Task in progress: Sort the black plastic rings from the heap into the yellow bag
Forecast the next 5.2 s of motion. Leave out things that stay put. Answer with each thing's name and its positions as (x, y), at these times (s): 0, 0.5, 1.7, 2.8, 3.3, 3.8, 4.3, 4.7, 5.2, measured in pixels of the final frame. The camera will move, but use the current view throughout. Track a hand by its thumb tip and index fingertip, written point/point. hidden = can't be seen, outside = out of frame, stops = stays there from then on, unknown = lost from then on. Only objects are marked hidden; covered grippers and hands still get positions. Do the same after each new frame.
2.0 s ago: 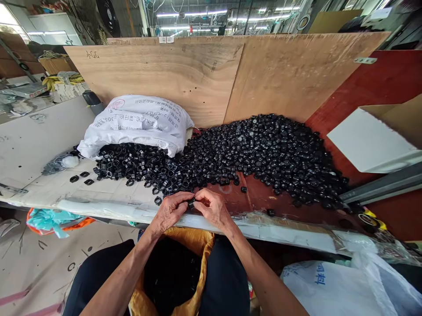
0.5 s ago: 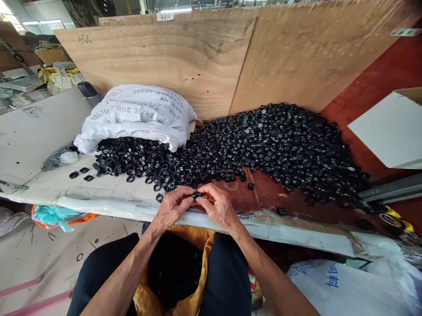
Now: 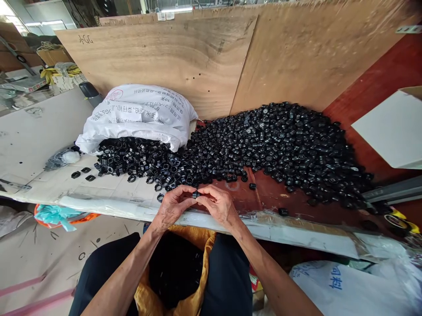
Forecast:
black plastic ring: (196, 194) (197, 194) (189, 213) hidden hidden hidden hidden hidden hidden
left hand: (197, 200)/(195, 192) (196, 200)/(196, 193) (182, 222)/(189, 216) (195, 202)/(197, 193) (197, 202)/(197, 193) (200, 202)/(203, 197) (199, 200)/(201, 194) stops
right hand: (199, 197)/(196, 195) (200, 196)/(198, 191) (192, 217)/(193, 221) (206, 198)/(201, 192) (205, 200)/(200, 195) (204, 197)/(203, 189) (205, 195)/(205, 206) (203, 199)/(201, 198) (204, 198)/(205, 204)

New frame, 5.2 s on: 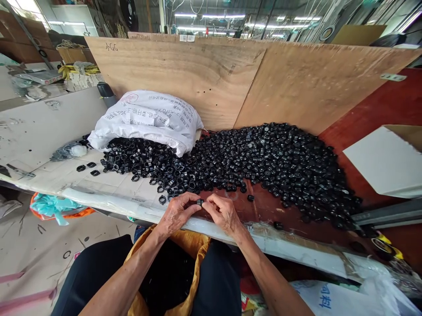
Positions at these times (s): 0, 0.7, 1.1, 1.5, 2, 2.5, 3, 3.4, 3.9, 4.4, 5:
black plastic ring: (200, 202) (195, 219) (188, 230) (179, 228) hidden hidden hidden hidden hidden hidden hidden
left hand: (200, 206)/(202, 200) (191, 221)/(196, 216) (183, 232)/(189, 226) (176, 233)/(179, 227) (160, 254)/(177, 248) (188, 201)/(189, 201) (187, 202)/(188, 198) (187, 203)/(187, 194) (189, 203)/(189, 194) stops
right hand: (206, 203)/(206, 209) (197, 210)/(198, 222) (190, 223)/(191, 233) (182, 231)/(182, 231) (171, 236)/(173, 253) (200, 194)/(195, 190) (198, 196)/(196, 192) (194, 199)/(189, 195) (193, 198)/(191, 196) (192, 197)/(191, 190) (192, 198)/(192, 205)

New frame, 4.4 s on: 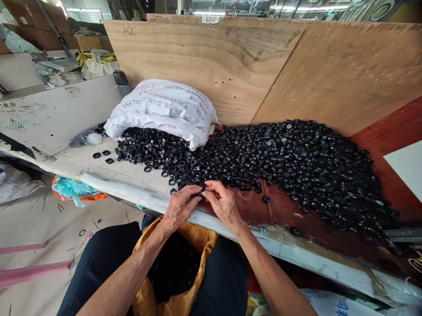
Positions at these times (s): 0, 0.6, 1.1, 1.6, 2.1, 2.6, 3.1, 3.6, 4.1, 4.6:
right hand: (204, 192)/(204, 184) (204, 192)/(204, 200) (204, 195)/(198, 191) (204, 193)/(201, 186) (202, 193)/(200, 191) (203, 192)/(200, 189) (202, 190)/(208, 203) (204, 192)/(201, 191) (204, 190)/(202, 184) (204, 190)/(205, 200)

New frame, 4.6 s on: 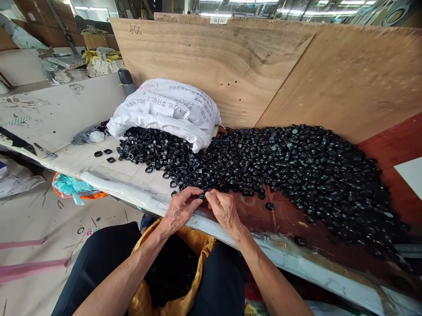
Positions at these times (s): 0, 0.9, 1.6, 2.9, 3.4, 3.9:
black plastic ring: hidden hidden hidden (182, 195) (197, 196) (203, 200)
left hand: (200, 199)/(204, 193) (200, 198)/(202, 192) (201, 198)/(202, 194) (176, 200)/(172, 192) (202, 203)/(200, 194) (202, 203)/(207, 198)
right hand: (207, 194)/(207, 205) (204, 199)/(203, 197) (205, 200)/(204, 199) (210, 203)/(208, 200) (224, 196)/(219, 188) (224, 194)/(223, 189)

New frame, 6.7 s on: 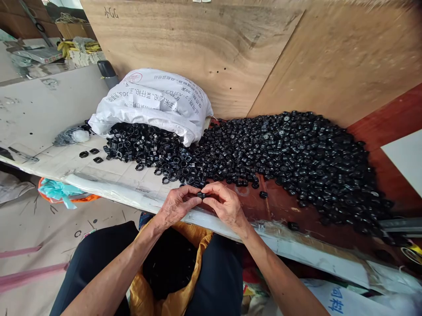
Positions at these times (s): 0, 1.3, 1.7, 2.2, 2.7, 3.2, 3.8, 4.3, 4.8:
black plastic ring: (201, 195) (199, 200) (188, 217) (188, 220) (191, 233) hidden hidden hidden hidden
black plastic ring: hidden hidden hidden hidden (207, 194) (205, 193) (197, 197) stops
left hand: (200, 199)/(202, 194) (199, 204)/(201, 198) (187, 220)/(190, 215) (188, 224)/(190, 217) (186, 237)/(194, 230) (204, 195)/(207, 195) (193, 203)/(198, 193) (197, 203)/(198, 195) (197, 203)/(200, 195)
right hand: (205, 196)/(203, 193) (203, 200)/(202, 208) (194, 223)/(191, 216) (193, 222)/(193, 221) (198, 218)/(197, 229) (219, 197)/(219, 194) (206, 198)/(204, 192) (202, 201)/(200, 196) (202, 199)/(200, 197)

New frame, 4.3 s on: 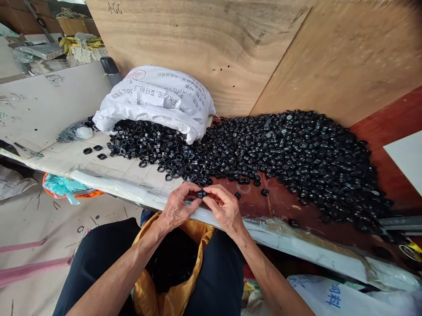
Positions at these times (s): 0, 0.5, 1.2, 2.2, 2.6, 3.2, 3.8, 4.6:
black plastic ring: (201, 194) (201, 194) (202, 194) (202, 194) (200, 194) (194, 216) hidden hidden
left hand: (200, 199)/(201, 191) (200, 199)/(203, 192) (202, 198)/(203, 191) (201, 198)/(201, 191) (201, 198)/(201, 191) (193, 218)/(194, 213) (199, 228)/(201, 221) (209, 196)/(202, 186)
right hand: (205, 197)/(203, 192) (205, 195)/(203, 193) (208, 196)/(205, 191) (204, 197)/(203, 201) (206, 197)/(202, 195) (198, 221)/(195, 218) (225, 206)/(225, 200) (213, 191)/(215, 191)

